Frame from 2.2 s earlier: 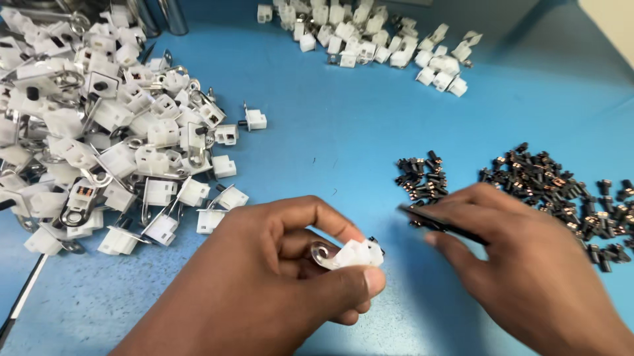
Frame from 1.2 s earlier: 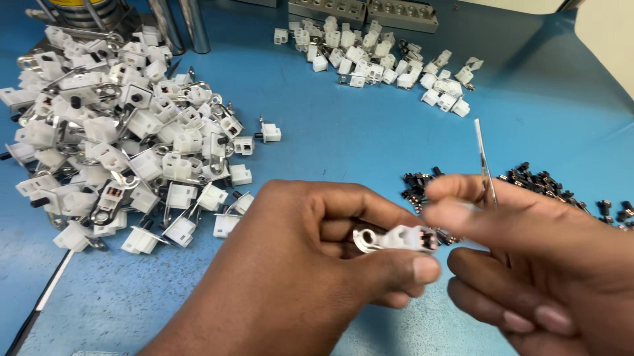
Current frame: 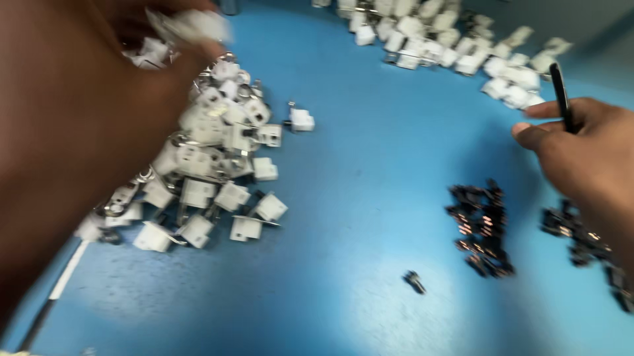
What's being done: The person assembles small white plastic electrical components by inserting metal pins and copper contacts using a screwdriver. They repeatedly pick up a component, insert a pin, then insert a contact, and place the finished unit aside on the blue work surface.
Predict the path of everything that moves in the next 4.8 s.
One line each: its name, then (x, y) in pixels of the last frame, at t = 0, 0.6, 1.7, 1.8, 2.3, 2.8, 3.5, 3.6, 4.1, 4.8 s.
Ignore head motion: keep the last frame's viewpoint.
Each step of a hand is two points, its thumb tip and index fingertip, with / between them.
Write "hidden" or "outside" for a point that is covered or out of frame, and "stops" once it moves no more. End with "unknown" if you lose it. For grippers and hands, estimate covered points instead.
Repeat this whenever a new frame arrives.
metal tweezers: (563, 99) hidden (596, 242) (586, 238) (537, 237) outside (567, 93) (559, 96) (510, 259) (601, 221)
white plastic housing with metal lug: (515, 97) (423, 274) (444, 275) (441, 275) (427, 280) (443, 266) hidden hidden hidden hidden
white plastic housing with metal lug: (533, 102) (533, 102) (533, 102) (533, 102) (533, 102) (533, 102) (533, 105) (530, 107) (427, 312) (420, 281)
black pin with copper contact: hidden hidden (494, 283) (488, 280) (461, 291) (492, 303) hidden hidden hidden hidden
black pin with copper contact: hidden hidden hidden hidden hidden hidden (505, 275) (505, 275) (507, 254) (510, 223)
left hand: (228, 60)/(220, 51) (482, 315)/(443, 275) outside/(453, 308) outside/(474, 299) outside/(470, 317) outside/(472, 323) (175, 52)/(159, 55) (146, 34)/(130, 43) (448, 334)/(441, 312) (442, 321)/(448, 282)
right hand: (527, 125)/(545, 112) (501, 252)/(497, 267) (560, 303)/(553, 278) (559, 297)/(554, 269) (522, 284)/(530, 258) outside (530, 114)/(555, 107) (524, 119)/(546, 114) (492, 293)/(473, 281) (550, 242)/(532, 233)

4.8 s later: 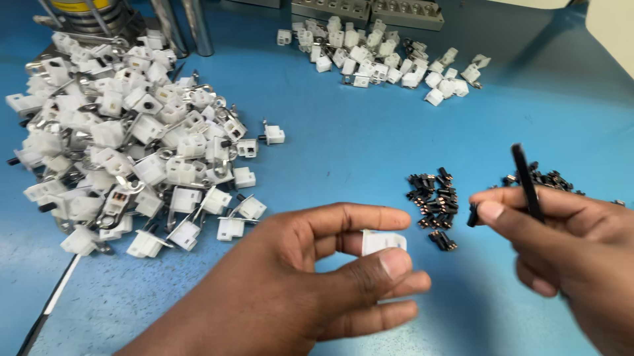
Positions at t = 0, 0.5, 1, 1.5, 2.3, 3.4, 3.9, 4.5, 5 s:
metal tweezers: (528, 188) (515, 162) (484, 171) (526, 137) (454, 89) (541, 198) (528, 184) (472, 214) (505, 204)
white plastic housing with metal lug: (383, 244) (404, 222) (402, 225) (417, 224) hidden hidden hidden hidden hidden
white plastic housing with metal lug: (434, 97) (434, 97) (434, 97) (434, 97) (436, 99) (404, 252) (431, 249) (387, 160) (372, 171)
black pin with copper contact: (474, 214) (418, 194) (421, 206) (425, 221) hidden hidden hidden hidden hidden
black pin with copper contact: hidden hidden hidden hidden (465, 263) (472, 217) (360, 251) (382, 221) (425, 222)
left hand: (394, 257)/(407, 243) (438, 251)/(393, 218) (442, 253)/(423, 235) (452, 257)/(418, 237) (126, 92)/(117, 85) (443, 284)/(414, 272) (465, 283)/(425, 277) (379, 142)/(388, 167) (380, 169)/(381, 179)
right hand: (493, 212)/(482, 209) (471, 197)/(457, 190) (456, 216)/(458, 210) (546, 111)/(524, 105) (437, 107)/(454, 103) (491, 208)/(470, 225) (473, 215)/(472, 215) (414, 240)/(418, 223) (450, 225)/(448, 211)

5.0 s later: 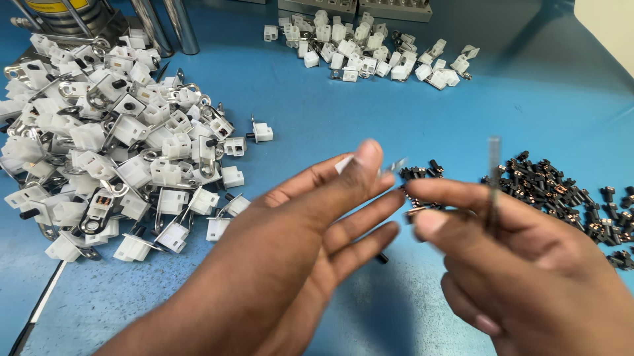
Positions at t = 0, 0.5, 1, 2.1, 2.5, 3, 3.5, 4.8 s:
metal tweezers: (493, 193) (532, 159) (529, 116) (416, 57) (442, 224) (469, 182) (474, 242) (462, 123)
white plastic housing with metal lug: (359, 165) (394, 196) (394, 206) hidden hidden hidden hidden hidden
white plastic housing with metal lug: hidden hidden hidden (401, 71) (349, 219) (375, 236) (388, 244) (329, 218)
black pin with copper contact: (417, 215) (409, 209) (399, 202) hidden hidden hidden hidden hidden
black pin with copper contact: (428, 234) (428, 234) (428, 234) (428, 234) (431, 226) (434, 216) hidden hidden
left hand: (366, 163)/(369, 173) (426, 210)/(387, 227) (423, 236)/(396, 229) (154, 104)/(146, 88) (378, 241)/(373, 235) (417, 259)/(400, 251) (421, 261)/(412, 259) (344, 236)/(331, 238)
right hand: (440, 217)/(439, 203) (439, 186)/(447, 171) (544, 89)/(518, 79) (398, 81)/(411, 72) (415, 232)/(420, 239) (449, 219)/(448, 205) (419, 253)/(420, 231) (474, 117)/(466, 110)

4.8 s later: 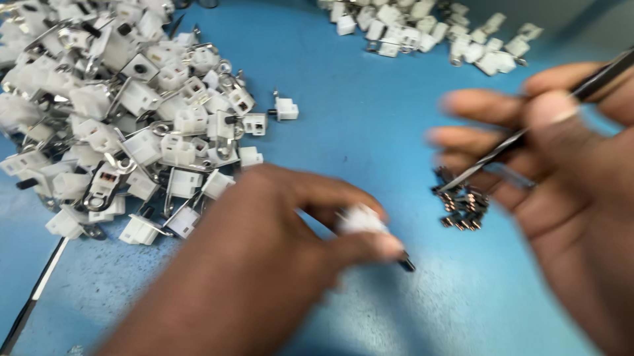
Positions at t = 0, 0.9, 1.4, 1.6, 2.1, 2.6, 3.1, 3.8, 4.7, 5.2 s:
metal tweezers: (535, 124) (488, 222) (499, 194) outside (562, 161) outside (577, 111) (470, 100) (455, 196) (478, 207)
white plastic housing with metal lug: (362, 222) (89, 45) stops
white plastic housing with metal lug: (488, 62) (388, 243) (408, 249) (422, 230) (422, 224) (418, 223) (406, 236) (394, 222) hidden hidden
white plastic housing with metal lug: hidden hidden hidden hidden hidden hidden hidden hidden (359, 229) (380, 251)
black pin with copper contact: hidden hidden hidden (487, 176) (450, 230) (447, 229) (429, 238) hidden hidden hidden
left hand: (374, 241)/(356, 238) (422, 245)/(413, 242) (443, 300)/(423, 279) (460, 287)/(439, 257) (456, 284)/(435, 254) (461, 281)/(437, 246) (451, 275)/(418, 268) (423, 249)/(411, 238) (367, 176)/(373, 198) (421, 294)/(419, 253)
right hand: (555, 118)/(541, 108) (405, 245)/(404, 217) (456, 200)/(456, 189) (510, 195)/(482, 187) (490, 209)/(467, 203) outside/(614, 115) (503, 118)/(493, 98) (427, 103)/(407, 103) (427, 199)/(433, 173) (460, 231)/(469, 216)

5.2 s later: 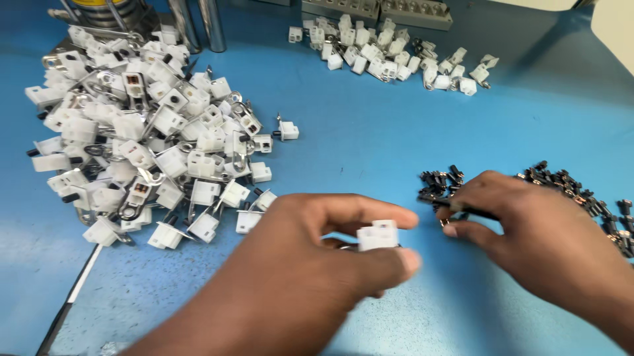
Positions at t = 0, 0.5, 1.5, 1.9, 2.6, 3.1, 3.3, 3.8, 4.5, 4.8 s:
metal tweezers: (461, 207) (548, 196) (522, 123) (518, 158) (389, 51) (447, 201) (499, 214) (539, 144) (472, 173) (534, 131)
white plastic housing with metal lug: (377, 236) (412, 225) (407, 216) (402, 225) hidden hidden hidden hidden hidden hidden
white plastic housing with metal lug: hidden hidden hidden hidden (380, 66) (361, 213) (370, 238) (421, 225) (406, 237) (407, 240)
black pin with copper contact: (445, 222) (441, 219) (427, 209) (421, 218) hidden hidden hidden hidden hidden hidden
black pin with copper contact: hidden hidden (462, 223) (462, 223) (462, 223) (462, 223) (462, 223) (444, 186) (407, 233) (408, 237)
left hand: (414, 264)/(411, 238) (455, 245)/(431, 242) (438, 242)/(416, 229) (416, 258)/(405, 245) (172, 99)/(133, 97) (388, 225)/(376, 239) (395, 250)/(385, 257) (451, 248)/(430, 247) (421, 256)/(409, 243) (434, 265)/(411, 252)
right hand: (448, 229)/(454, 216) (453, 220)/(454, 200) (529, 110)/(511, 98) (455, 141)/(456, 131) (375, 73)/(390, 65) (416, 238)/(414, 212) (472, 239)/(471, 222) (451, 203)/(459, 180) (447, 209)/(445, 200) (524, 127)/(504, 110)

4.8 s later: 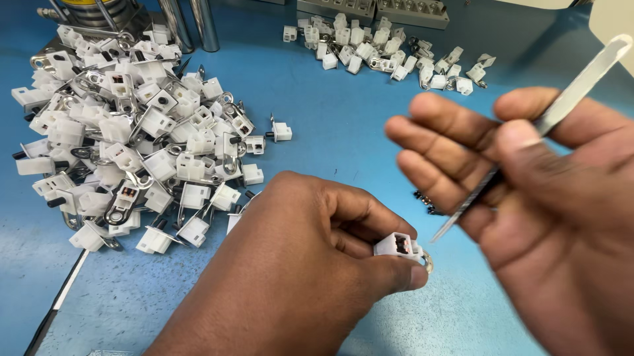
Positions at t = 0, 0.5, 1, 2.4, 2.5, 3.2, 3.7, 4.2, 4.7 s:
metal tweezers: (530, 136) (455, 148) hidden (503, 161) (494, 183) (528, 143) (473, 139) (380, 58) (372, 102)
white plastic housing with metal lug: (400, 247) (372, 243) hidden hidden hidden hidden hidden hidden hidden
white plastic housing with metal lug: hidden hidden (352, 63) (380, 230) (382, 227) (370, 224) (384, 238) (105, 68) (126, 78)
black pin with copper contact: hidden hidden hidden (437, 185) (417, 215) (386, 220) hidden hidden hidden
left hand: (428, 274)/(405, 259) (388, 264)/(381, 251) (120, 92)/(127, 60) (410, 250)/(395, 240) (397, 257)/(380, 243) (397, 254)/(381, 233) (406, 266)/(382, 249) (161, 87)/(149, 76) (258, 131)/(236, 120)
right hand: (520, 132)/(500, 114) (424, 167)/(414, 156) (348, 72)/(367, 72) (444, 205)/(451, 199) (444, 227)/(455, 210) (519, 123)/(498, 116) (410, 108)/(411, 87) (360, 62)/(363, 64) (369, 124)/(374, 144)

